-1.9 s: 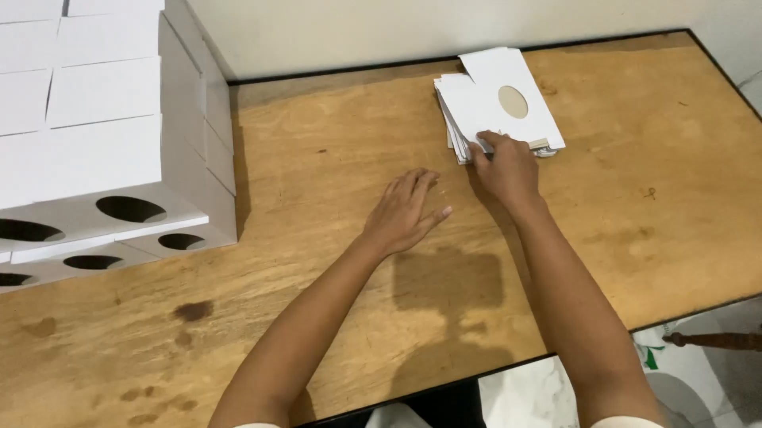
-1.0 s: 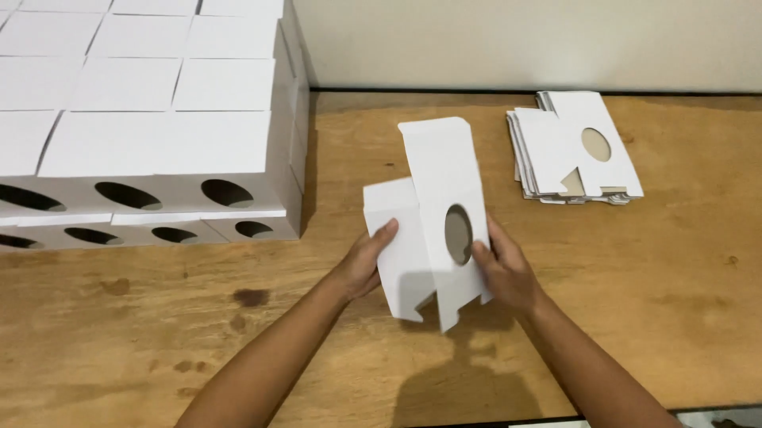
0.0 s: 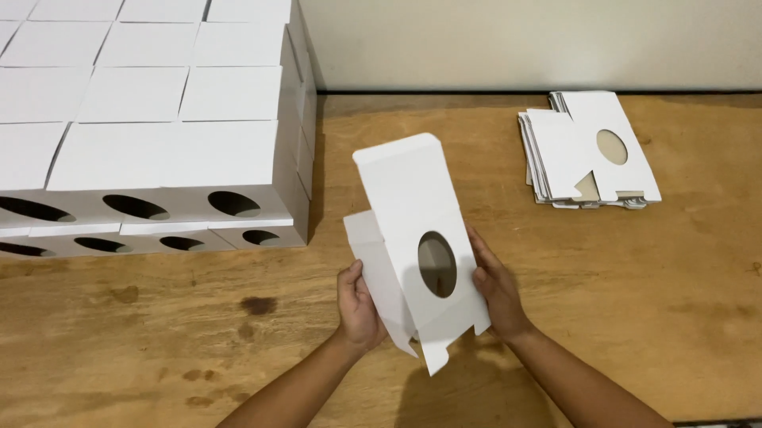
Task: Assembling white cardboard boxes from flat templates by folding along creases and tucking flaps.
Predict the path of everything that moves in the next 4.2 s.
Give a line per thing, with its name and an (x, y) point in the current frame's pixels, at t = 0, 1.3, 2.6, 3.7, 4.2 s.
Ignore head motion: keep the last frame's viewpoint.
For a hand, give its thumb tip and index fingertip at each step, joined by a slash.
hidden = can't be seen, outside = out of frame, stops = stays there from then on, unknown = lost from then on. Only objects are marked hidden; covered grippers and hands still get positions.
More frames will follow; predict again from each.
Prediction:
white cardboard box template with oval window: (417, 259) (447, 220) (430, 268) (427, 264) (414, 270)
left hand: (354, 264)/(387, 248) (452, 323)/(431, 257) (391, 254)/(399, 243) (403, 260)/(417, 249) (380, 252)/(361, 208)
right hand: (474, 266)/(466, 226) (436, 294)/(479, 226) (470, 285)/(481, 215) (486, 245)/(501, 209) (451, 262)/(458, 244)

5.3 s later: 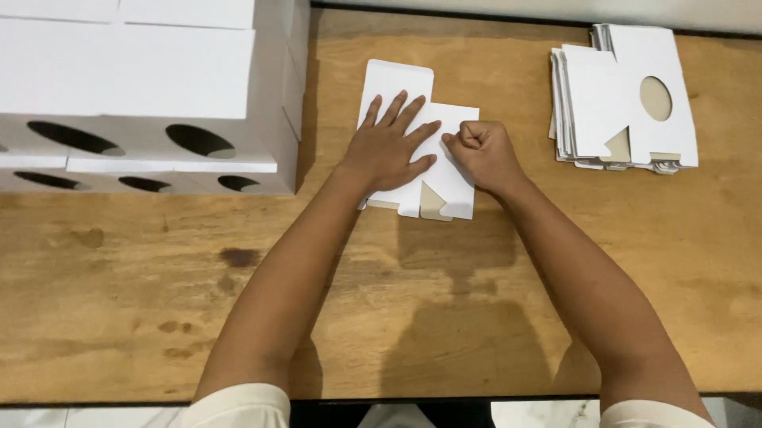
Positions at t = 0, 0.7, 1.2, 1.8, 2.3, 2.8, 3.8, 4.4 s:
white cardboard box template with oval window: (418, 147) (418, 129) (419, 128) (425, 127) (465, 228) (431, 209) (408, 143) (408, 143)
left hand: (437, 156)/(437, 125) (462, 110)/(446, 86) (463, 110)/(445, 88) (461, 103)/(441, 84) (467, 211)/(482, 184) (419, 230)/(428, 194) (454, 154)/(436, 105) (454, 154)/(436, 99)
right hand: (446, 139)/(480, 154) (477, 120)/(475, 115) (479, 145)/(475, 142) (470, 200)/(472, 183) (481, 212)/(488, 174) (456, 230)/(454, 210) (456, 110)/(454, 105) (462, 125)/(454, 120)

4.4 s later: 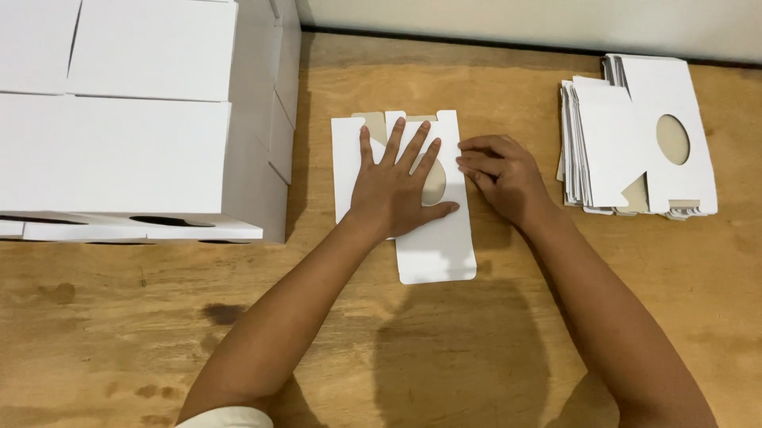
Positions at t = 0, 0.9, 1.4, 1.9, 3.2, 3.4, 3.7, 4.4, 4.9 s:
white cardboard box template with oval window: (407, 187) (409, 192) (411, 192) (425, 202) (500, 167) (505, 186) (500, 193) (487, 183) (531, 210)
left hand: (457, 206)/(438, 142) (453, 197)/(436, 152) (450, 198)/(436, 155) (439, 185)/(451, 163) (470, 218)/(467, 145) (442, 197)/(475, 160) (447, 213)/(477, 177) (473, 208)/(493, 171) (493, 350)/(479, 222)
right hand: (466, 166)/(457, 161) (468, 221)/(461, 213) (462, 221)/(458, 209) (449, 246)/(452, 203) (539, 205)/(514, 153) (599, 202)/(528, 155) (532, 199)/(516, 163) (547, 199)/(557, 126) (538, 240)/(623, 63)

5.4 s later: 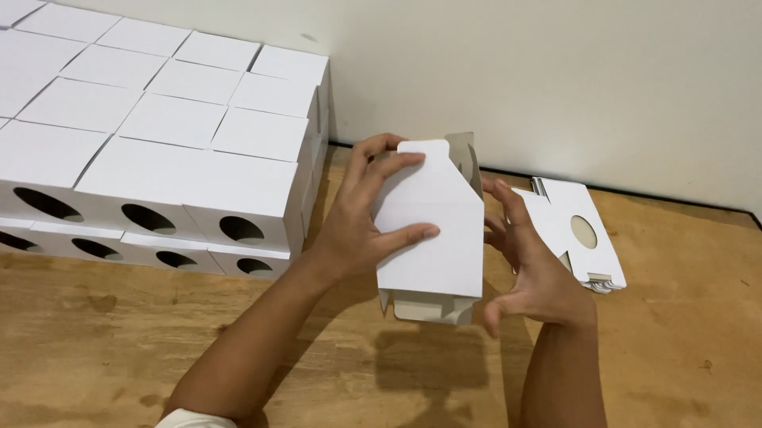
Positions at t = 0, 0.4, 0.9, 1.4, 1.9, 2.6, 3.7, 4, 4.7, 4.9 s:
white cardboard box template with oval window: (432, 232) (437, 222) (444, 212) (463, 233) (490, 247) (428, 265) (415, 221) (418, 214) (421, 219) (423, 219)
left hand: (436, 230)/(420, 160) (431, 270)/(418, 199) (421, 240)/(411, 175) (394, 245)/(371, 232) (397, 342)/(412, 268) (426, 268)/(418, 236) (432, 301)/(433, 223) (443, 273)/(442, 223) (436, 256)/(437, 224) (437, 258)/(437, 219)
right hand: (484, 327)/(493, 182) (456, 278)/(481, 206) (454, 274)/(486, 221) (553, 269)/(531, 242) (557, 264)/(563, 247) (455, 341)/(448, 280) (436, 251)/(455, 199) (441, 250)/(460, 199) (457, 235)/(462, 202) (450, 238)/(464, 205)

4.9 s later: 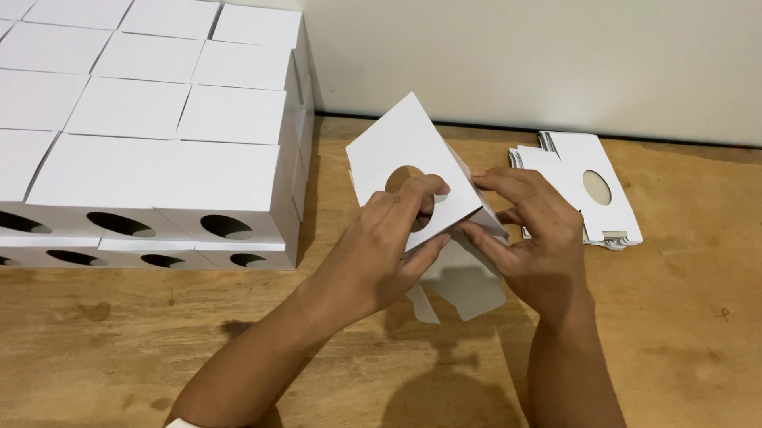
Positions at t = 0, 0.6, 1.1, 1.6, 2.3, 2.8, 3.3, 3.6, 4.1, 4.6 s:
white cardboard box template with oval window: (429, 200) (441, 195) (456, 189) (451, 172) (446, 170) (434, 168) (429, 164) (447, 164) (466, 155) (460, 160)
left hand: (447, 242)/(444, 199) (455, 248)/(432, 191) (431, 209)/(381, 158) (443, 215)/(393, 174) (469, 241)/(426, 190) (442, 213)/(408, 181) (443, 216)/(416, 191) (448, 217)/(410, 176) (455, 235)/(424, 199) (463, 250)/(467, 250)
right hand: (460, 217)/(475, 180) (480, 234)/(497, 194) (493, 326)/(531, 234) (500, 249)/(516, 210) (477, 237)/(539, 193) (457, 243)/(451, 204) (469, 218)/(448, 196) (460, 226)/(470, 195) (604, 231)/(600, 175) (499, 229)/(535, 194)

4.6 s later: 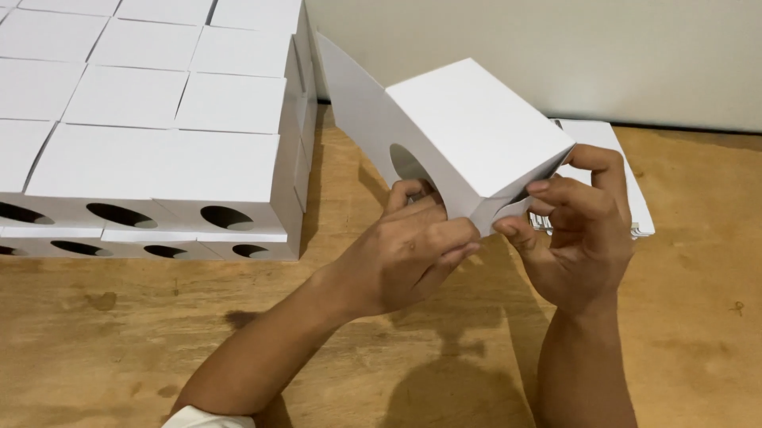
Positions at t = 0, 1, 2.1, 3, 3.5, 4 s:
white cardboard box template with oval window: (464, 149) (483, 151) (488, 232) (488, 227) (491, 231) (504, 213)
left hand: (467, 242)/(471, 242) (472, 248)/(459, 236) (476, 269)/(488, 250) (476, 262)/(484, 256) (481, 266)/(486, 262) (477, 262)/(477, 249)
right hand: (504, 220)/(543, 184) (550, 209)/(532, 222) (498, 270)/(499, 254) (502, 260)/(503, 257) (507, 260)/(494, 270) (528, 260)/(536, 251)

